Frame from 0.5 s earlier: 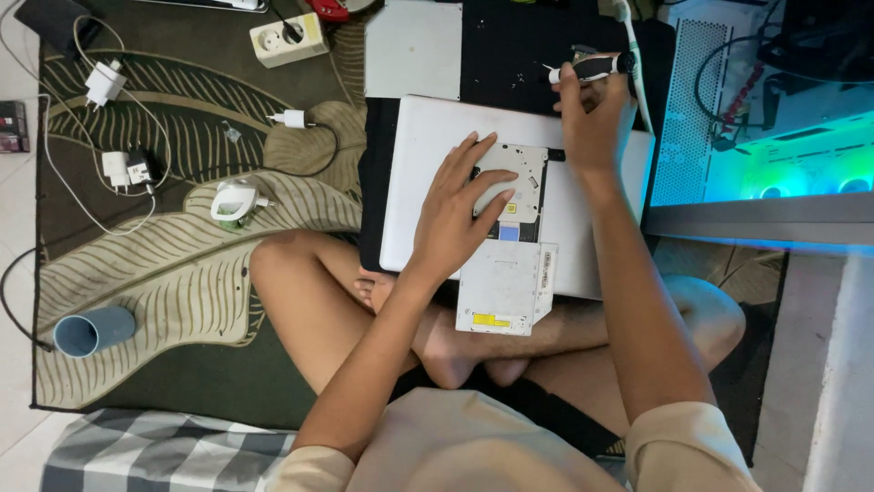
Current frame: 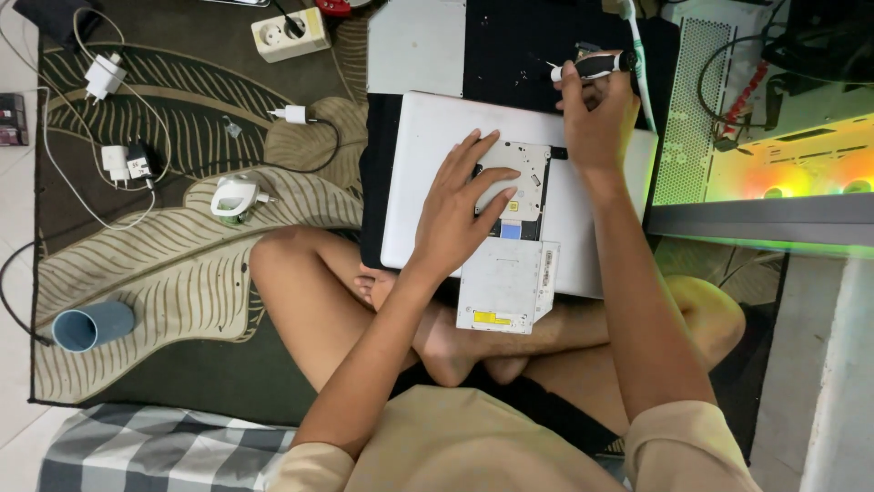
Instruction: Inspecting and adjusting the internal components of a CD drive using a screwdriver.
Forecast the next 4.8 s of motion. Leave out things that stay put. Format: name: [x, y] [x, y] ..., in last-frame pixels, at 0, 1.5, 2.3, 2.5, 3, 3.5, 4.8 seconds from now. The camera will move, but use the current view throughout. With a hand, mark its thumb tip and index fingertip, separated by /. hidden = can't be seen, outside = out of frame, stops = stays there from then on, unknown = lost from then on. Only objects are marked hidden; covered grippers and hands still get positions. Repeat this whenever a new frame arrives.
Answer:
black and white screwdriver: [591, 67] [590, 190] [589, 180] stops
left hand: [510, 191]/[519, 176] [519, 199]/[520, 187] [520, 201]/[517, 192] stops
right hand: [567, 64]/[572, 70] [581, 191]/[574, 180] [579, 186]/[642, 148] [574, 185]/[639, 148] [575, 184]/[640, 148] [568, 190]/[643, 147] [577, 184]/[646, 148]

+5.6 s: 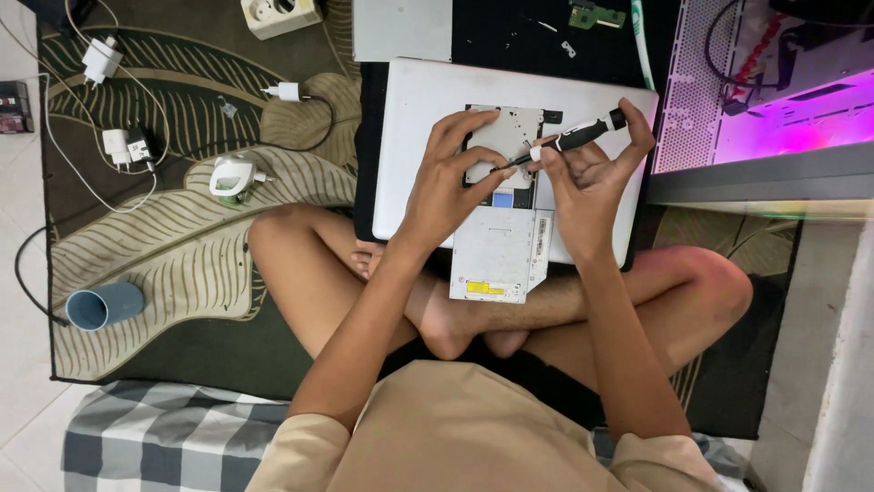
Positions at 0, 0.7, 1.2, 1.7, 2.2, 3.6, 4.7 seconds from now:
black and white screwdriver: [569, 139] [620, 120] [587, 102] [580, 103] [577, 106] [583, 104] [575, 105]
right hand: [550, 150]/[624, 106] [601, 120]/[707, 94] [569, 110]/[626, 80] [568, 114]/[616, 79] [557, 121]/[619, 87] [566, 120]/[620, 89] [559, 119]/[605, 83]

